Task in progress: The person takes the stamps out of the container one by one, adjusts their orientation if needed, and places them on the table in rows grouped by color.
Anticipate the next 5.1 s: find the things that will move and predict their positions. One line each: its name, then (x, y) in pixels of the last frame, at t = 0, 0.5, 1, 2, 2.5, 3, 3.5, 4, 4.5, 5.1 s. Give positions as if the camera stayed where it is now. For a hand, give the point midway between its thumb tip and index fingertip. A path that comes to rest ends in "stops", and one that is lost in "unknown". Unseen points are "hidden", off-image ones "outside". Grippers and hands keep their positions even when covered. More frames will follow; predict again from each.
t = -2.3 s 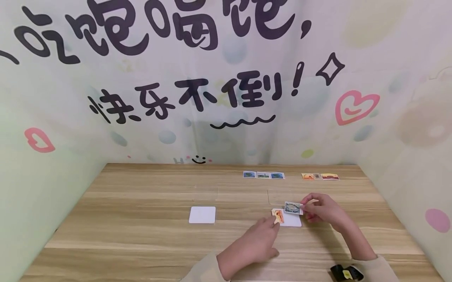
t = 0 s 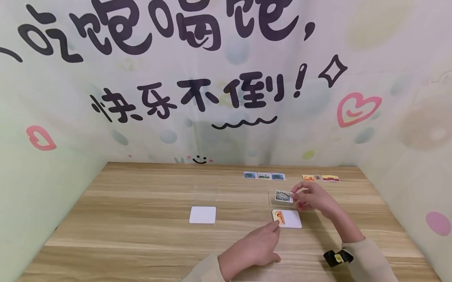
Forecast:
gray-blue postage stamp: (284, 197) (283, 193) (282, 190) (278, 183) (276, 181) (274, 180) (270, 178) (264, 176) (261, 175) (256, 174)
right hand: (291, 196) (290, 192) (289, 189) (284, 182) (282, 180) (280, 178) (276, 176) (271, 174) (267, 173) (261, 172)

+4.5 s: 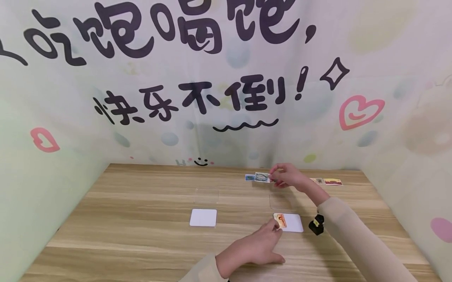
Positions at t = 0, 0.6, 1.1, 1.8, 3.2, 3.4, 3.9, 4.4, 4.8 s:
gray-blue postage stamp: (262, 177) (257, 176) (253, 177) (250, 174) (241, 174) (240, 174) stops
right hand: (268, 175) (263, 175) (259, 175) (255, 172) (246, 172) stops

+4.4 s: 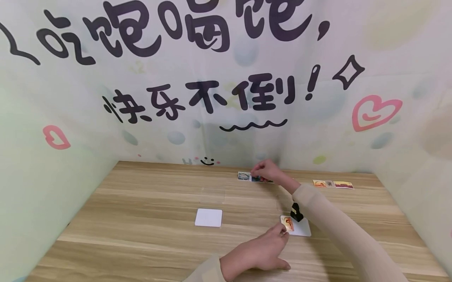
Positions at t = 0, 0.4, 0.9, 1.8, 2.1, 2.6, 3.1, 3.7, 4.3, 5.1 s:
right hand: (251, 174) (250, 172) (249, 174) (249, 175) (249, 174) (251, 175) (255, 176) (258, 177) (262, 177) (266, 181)

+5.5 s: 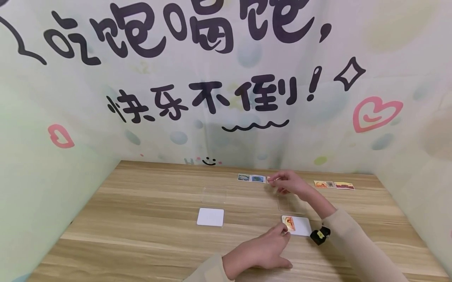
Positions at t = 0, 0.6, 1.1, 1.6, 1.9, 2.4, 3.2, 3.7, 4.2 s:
left hand: (291, 249) (290, 249) (289, 237) (284, 225) stops
right hand: (269, 182) (276, 190) (277, 194) (280, 197) (282, 198) (284, 201) (289, 209) (291, 212) (290, 215)

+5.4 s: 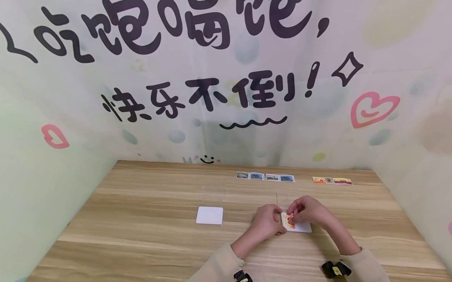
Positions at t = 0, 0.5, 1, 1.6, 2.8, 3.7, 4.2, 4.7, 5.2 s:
orange and yellow postage stamp: (289, 220) (289, 220) (289, 220) (290, 221) (292, 222) (293, 216) (294, 213) (298, 207) (302, 202)
right hand: (290, 218) (289, 218) (290, 218) (288, 218) (289, 215) (293, 211) (296, 208) (300, 204) (305, 199)

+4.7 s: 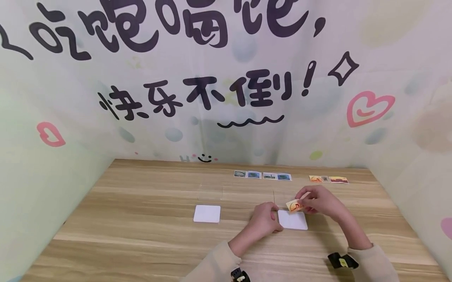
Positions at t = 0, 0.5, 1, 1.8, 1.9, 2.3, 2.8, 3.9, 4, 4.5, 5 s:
orange and yellow postage stamp: (295, 205) (299, 200) (303, 197) (305, 192) (305, 191) (307, 190) (307, 189) (311, 185) stops
right hand: (297, 202) (302, 197) (305, 194) (309, 189) (309, 189) (310, 187) (312, 186) (315, 184) stops

